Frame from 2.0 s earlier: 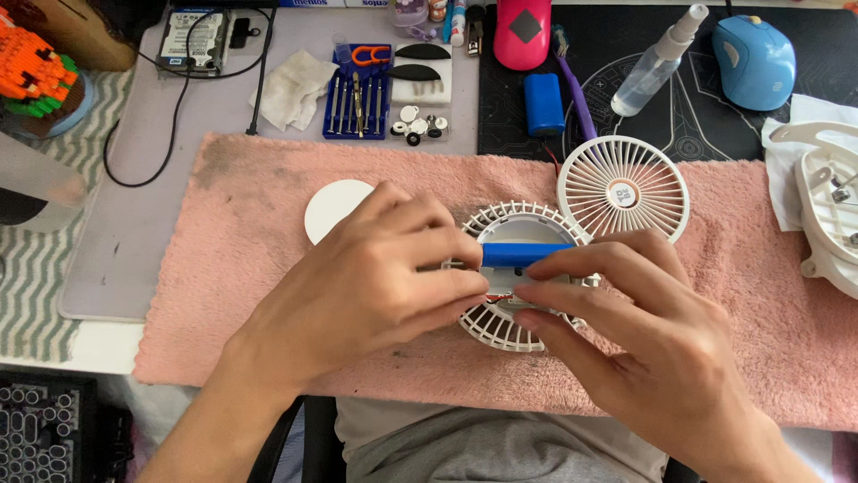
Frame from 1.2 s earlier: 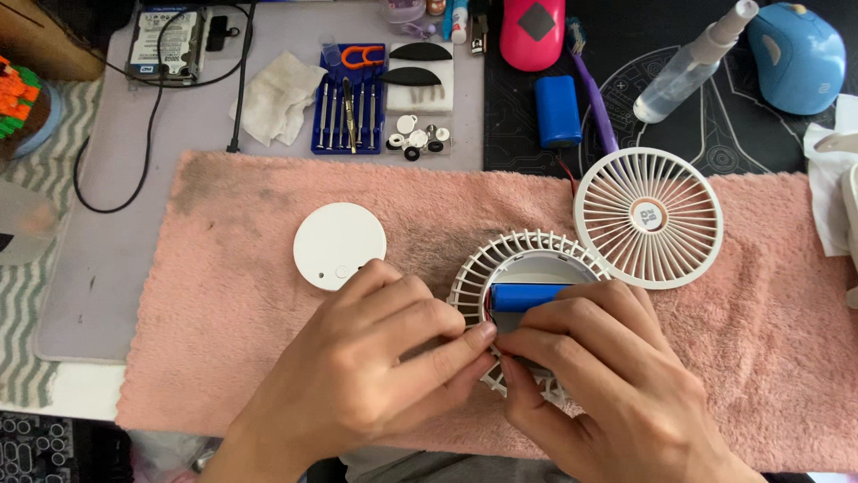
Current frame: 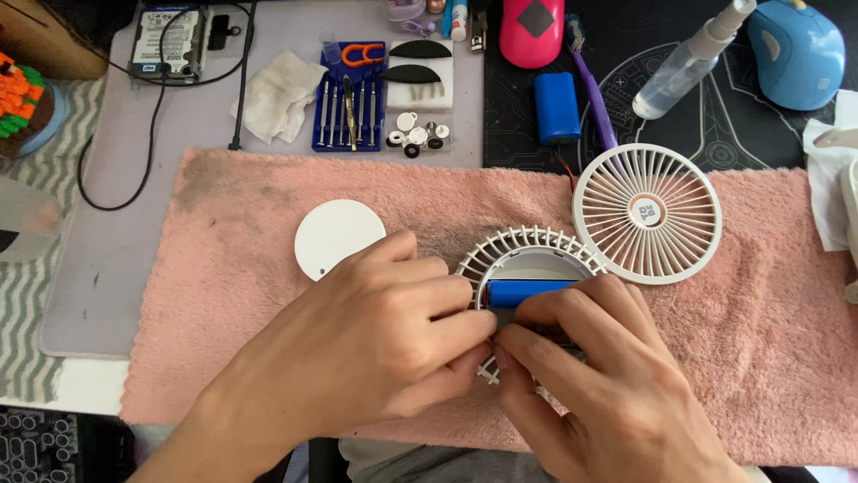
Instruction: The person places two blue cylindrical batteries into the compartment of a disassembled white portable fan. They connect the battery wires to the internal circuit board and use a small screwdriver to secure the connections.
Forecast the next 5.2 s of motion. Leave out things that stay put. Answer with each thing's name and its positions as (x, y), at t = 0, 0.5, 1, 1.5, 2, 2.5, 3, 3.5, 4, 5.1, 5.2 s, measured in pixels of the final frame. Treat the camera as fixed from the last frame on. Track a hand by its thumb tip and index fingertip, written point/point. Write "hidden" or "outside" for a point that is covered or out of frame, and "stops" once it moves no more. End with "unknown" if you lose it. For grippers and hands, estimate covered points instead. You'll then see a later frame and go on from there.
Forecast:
blue battery pack with red and black wires: (556, 107) (556, 107) (556, 107) (556, 107) (556, 107) (513, 84) (554, 345) (573, 361) (550, 378) (560, 412) (550, 413)
left hand: (474, 349)/(441, 347) (494, 359)/(496, 345) (512, 348)/(445, 364) (479, 327)/(418, 341) (422, 303)/(423, 304) (388, 271)/(399, 231) (601, 405)/(585, 310) (628, 448)/(632, 368) (578, 395)/(575, 332) outside/(593, 438) (561, 470)/(575, 399)
right hand: (504, 350)/(499, 346) (547, 363)/(545, 337) (558, 371)/(558, 357) (614, 341)/(614, 326) (580, 135)/(569, 103) (506, 110)/(513, 53) (598, 425)/(544, 368) (726, 395)/(704, 373) (654, 406)/(711, 398) (652, 448)/(659, 397) outside/(668, 436)

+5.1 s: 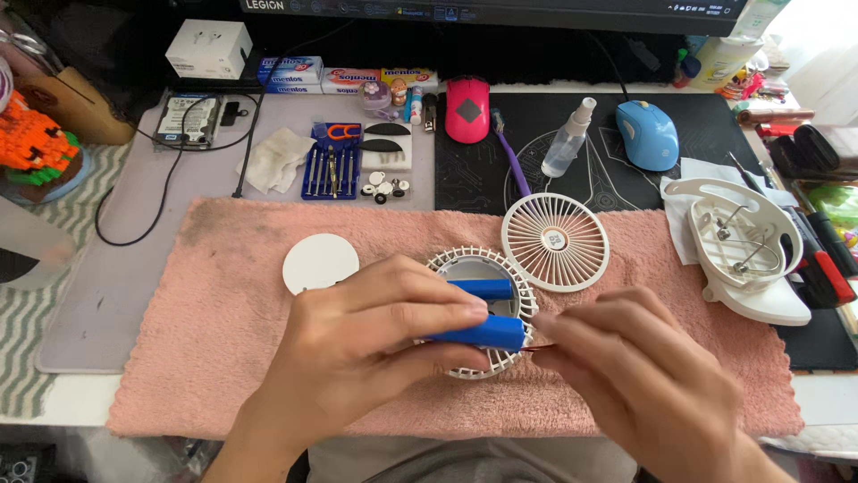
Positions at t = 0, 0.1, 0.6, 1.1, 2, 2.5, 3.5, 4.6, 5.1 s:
blue battery pack with red and black wires: (477, 333) (470, 331) (497, 337) (477, 323) (462, 312) (467, 320) (471, 356) hidden (483, 361)
left hand: (480, 362)/(484, 318) (475, 358)/(477, 305) (471, 351)/(492, 335) (470, 347)/(479, 303) (445, 333)/(490, 299) (461, 338)/(501, 316) (508, 349)/(500, 341) (512, 353)/(509, 349) (518, 346)/(513, 351)
right hand: (541, 362)/(539, 324) (577, 382)/(540, 338) (546, 349)/(558, 403) (590, 376)/(551, 333) (594, 376)/(565, 330) (622, 338)/(597, 382) (580, 326)/(571, 324) (528, 344)/(538, 368) (545, 353)/(531, 331)

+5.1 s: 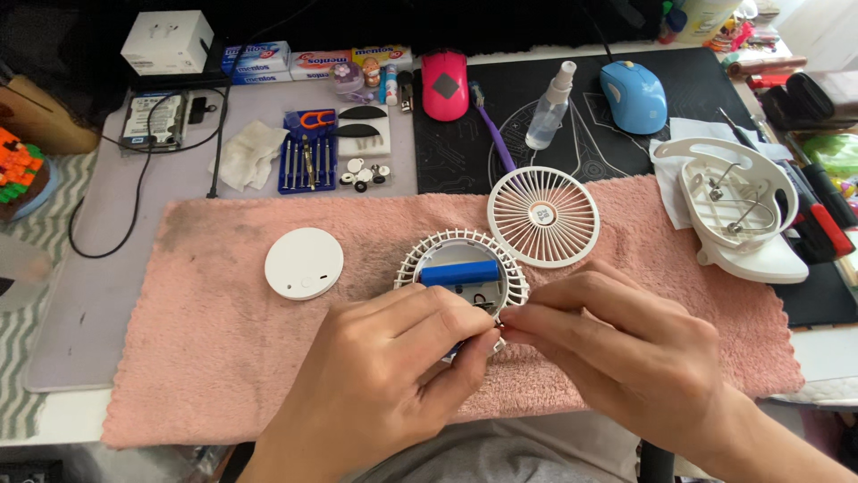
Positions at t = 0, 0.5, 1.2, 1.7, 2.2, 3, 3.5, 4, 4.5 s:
blue battery pack with red and black wires: (457, 347) hidden hidden hidden (498, 265) (509, 274) (497, 270) (495, 280) (495, 281)
left hand: (492, 329)/(488, 335) (487, 324)/(490, 319) (485, 349)/(510, 337) (464, 341)/(495, 300) (512, 289)/(525, 249) (509, 316)/(531, 239) (507, 310)/(532, 195) (420, 363)/(423, 302) (437, 333)/(402, 311)
right hand: (524, 333)/(508, 311) (538, 324)/(522, 340) (535, 341)/(557, 375) (549, 325)/(534, 336) (621, 251)/(599, 250) (545, 302)/(533, 235) (518, 289)/(495, 230) (527, 286)/(521, 255) (526, 292)/(521, 262)

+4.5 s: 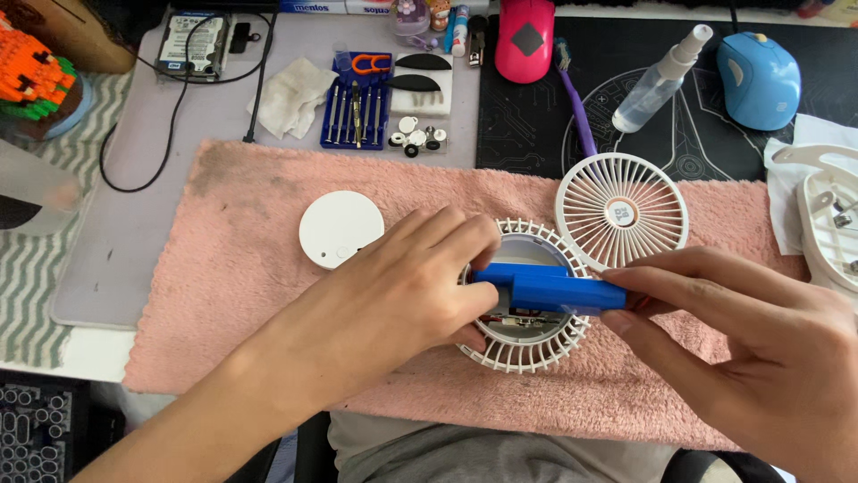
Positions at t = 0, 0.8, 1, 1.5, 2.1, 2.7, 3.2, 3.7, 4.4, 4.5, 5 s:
blue battery pack with red and black wires: (568, 294) (533, 293) (528, 290) (523, 293) (520, 295) (523, 296) (531, 293) (527, 289) (524, 279) (531, 284) (540, 296)
left hand: (484, 336)/(450, 310) (464, 304)/(444, 316) (471, 317)/(450, 311) (459, 322)/(464, 296) (461, 313)/(467, 317) (487, 340)/(502, 282) (477, 305)/(535, 279) (463, 289)/(541, 271) (470, 271)/(531, 255) (485, 282)/(539, 257) (524, 311)/(530, 263)
right hand: (606, 315)/(608, 277) (581, 318)/(576, 276) (579, 315)/(573, 274) (574, 321)/(570, 276) (575, 321)/(552, 286) (581, 321)/(562, 281) (608, 319)/(579, 284) (602, 321)/(572, 280) (622, 300)/(601, 255) (623, 296)/(602, 260) (633, 289)/(614, 263)

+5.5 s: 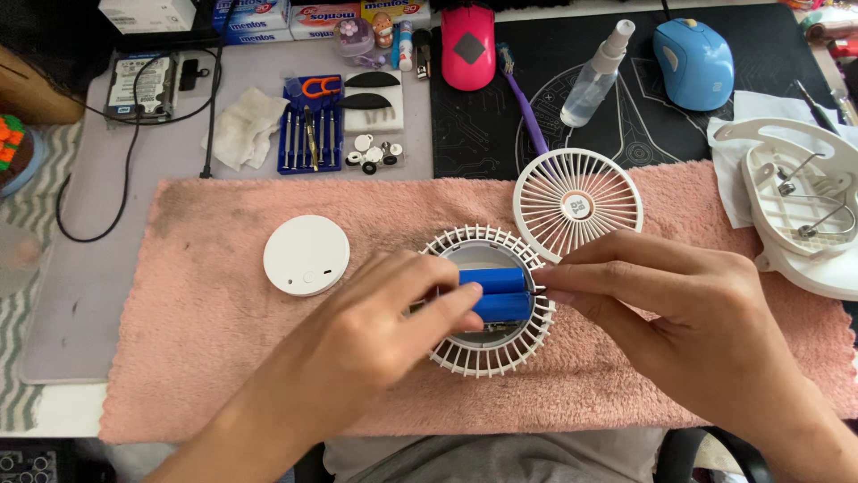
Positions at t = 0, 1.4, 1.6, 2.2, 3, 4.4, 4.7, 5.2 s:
blue battery pack with red and black wires: (491, 307) (523, 323) (522, 324) (482, 304) (480, 305) (467, 305) (460, 310) (458, 308)
left hand: (464, 320)/(473, 302) (460, 373)/(479, 303) (456, 373)/(475, 304) (458, 323)/(450, 300) (441, 327)/(450, 315) (430, 340)/(419, 296) (426, 344)/(415, 298) (420, 348)/(413, 307)
right hand: (567, 296)/(544, 276) (576, 356)/(589, 345) (574, 353)/(587, 338) (530, 318)/(523, 286) (540, 316)/(522, 300) (487, 360)/(473, 327) (443, 350)/(440, 317) (446, 347)/(446, 316)

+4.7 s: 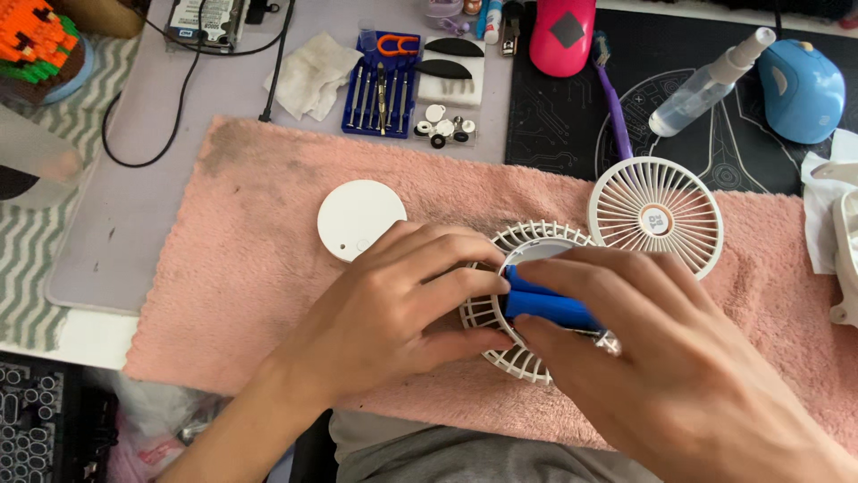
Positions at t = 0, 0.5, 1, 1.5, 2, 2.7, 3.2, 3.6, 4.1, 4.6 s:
left hand: (507, 340)/(502, 289) (500, 343)/(500, 298) (502, 340)/(501, 301) (506, 338)/(504, 288) (502, 338)/(509, 289) (502, 318)/(472, 317) (503, 339)/(489, 301) (505, 337)/(487, 303) (519, 339)/(518, 310) (557, 367)/(523, 308)
right hand: (526, 349)/(528, 314) (521, 346)/(527, 313) (536, 336)/(538, 316) (533, 339)/(527, 320) (533, 337)/(535, 316) (518, 348)/(508, 328) (517, 351)/(514, 324) (541, 368)/(514, 329) (604, 355)/(595, 321) (630, 353)/(596, 308)

